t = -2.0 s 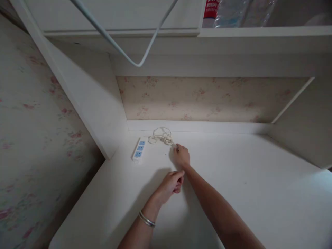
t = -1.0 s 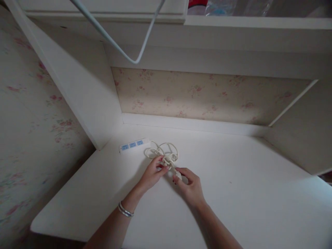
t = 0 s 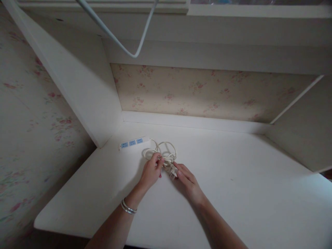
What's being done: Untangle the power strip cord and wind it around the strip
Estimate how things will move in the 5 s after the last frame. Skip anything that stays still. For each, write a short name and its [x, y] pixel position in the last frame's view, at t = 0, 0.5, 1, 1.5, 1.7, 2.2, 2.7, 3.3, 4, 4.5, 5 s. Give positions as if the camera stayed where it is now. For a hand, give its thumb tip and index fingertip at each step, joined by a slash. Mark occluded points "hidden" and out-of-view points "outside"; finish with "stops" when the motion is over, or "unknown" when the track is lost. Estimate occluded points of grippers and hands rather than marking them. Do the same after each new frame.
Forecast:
left hand: [164, 159]/[164, 158] [164, 160]/[167, 160] [163, 160]/[164, 158] [164, 161]/[164, 163] [163, 160]/[162, 162] [159, 157]/[161, 160] [163, 160]/[165, 158] [166, 161]/[170, 167] [166, 165]/[167, 162] [169, 164]/[166, 161] [168, 164]/[165, 167]
right hand: [178, 172]/[172, 162] [172, 177]/[170, 162] [173, 173]/[171, 164] [169, 181]/[171, 173] [170, 180]/[171, 175] [174, 174]/[172, 173] [179, 168]/[179, 169] [187, 159]/[187, 160] [181, 162]/[181, 157] [178, 165]/[179, 155] [177, 166]/[173, 163]

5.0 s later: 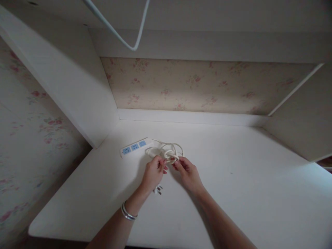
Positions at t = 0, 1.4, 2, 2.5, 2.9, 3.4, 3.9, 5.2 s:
white power strip with blue sockets and cord: [136, 146] [145, 149] [150, 150] [150, 149] stops
left hand: [167, 161]/[164, 165] [176, 173]/[180, 171] [171, 168]/[174, 164] [163, 155]/[163, 157] [172, 166]/[169, 164] [170, 164]/[169, 157] [173, 170]/[177, 166] [162, 158]/[164, 150]
right hand: [176, 163]/[173, 160] [192, 153]/[188, 154] [191, 153]/[189, 159] [176, 168]/[174, 163] [176, 171]/[169, 167] [178, 164]/[176, 162] [203, 150]/[196, 150] [188, 162]/[182, 161]

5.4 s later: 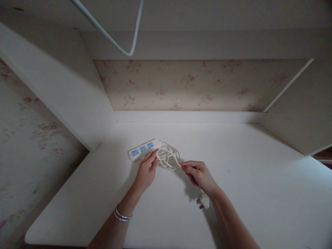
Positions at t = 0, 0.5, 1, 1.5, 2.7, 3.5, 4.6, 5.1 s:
left hand: [158, 159]/[160, 150] [164, 162]/[169, 157] [166, 162]/[169, 160] [162, 160]/[164, 160] [146, 154]/[148, 156] [149, 155]/[151, 158] [168, 171]/[169, 173] [173, 179]/[177, 173]
right hand: [182, 167]/[177, 167] [181, 161]/[175, 155] [174, 165]/[170, 155] [176, 162]/[175, 163] [172, 174]/[172, 167] [174, 166]/[176, 164] [185, 157]/[184, 156] [190, 154]/[189, 152]

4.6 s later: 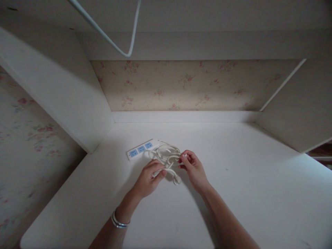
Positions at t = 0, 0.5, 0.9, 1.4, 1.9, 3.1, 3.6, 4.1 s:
left hand: [166, 171]/[168, 173] [172, 179]/[175, 172] [169, 172]/[167, 179] [167, 164]/[168, 168] [169, 167]/[172, 167] [168, 163]/[170, 162] [166, 165]/[169, 164] [164, 163]/[167, 164]
right hand: [183, 156]/[182, 156] [187, 153]/[187, 152] [183, 157]/[184, 155] [177, 163]/[177, 154] [176, 160]/[173, 164] [176, 161]/[174, 160] [176, 161]/[176, 170] [196, 151]/[187, 156]

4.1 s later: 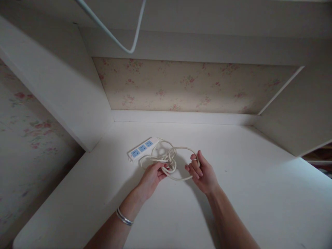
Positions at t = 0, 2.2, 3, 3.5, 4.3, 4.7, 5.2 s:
left hand: [165, 164]/[168, 164] [167, 163]/[170, 163] [163, 159]/[168, 158] [157, 156]/[161, 154] [157, 157]/[159, 158] [166, 165]/[162, 159] [159, 160]/[160, 164]
right hand: [198, 152]/[189, 157] [185, 159]/[192, 150] [170, 178]/[176, 157] [182, 161]/[181, 161] [191, 154]/[191, 156] [181, 163]/[178, 164] [175, 169]/[177, 163]

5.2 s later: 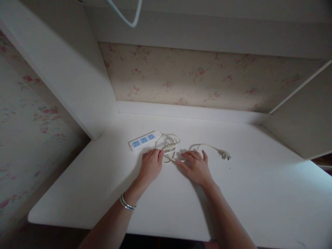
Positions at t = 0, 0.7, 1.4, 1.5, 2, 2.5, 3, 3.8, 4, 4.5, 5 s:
left hand: [163, 152]/[164, 156] [166, 151]/[167, 158] [169, 159]/[173, 158] [168, 157]/[172, 157] [160, 148]/[158, 150] [149, 143]/[151, 153] [160, 161]/[171, 154] unknown
right hand: [178, 162]/[181, 156] [178, 161]/[182, 162] [176, 161]/[177, 164] [178, 159]/[179, 163] [198, 149]/[197, 150] [201, 147]/[200, 145] [197, 149]/[194, 148] [198, 151]/[195, 148] [204, 152]/[201, 148] [172, 163]/[169, 155] [175, 165]/[171, 154]

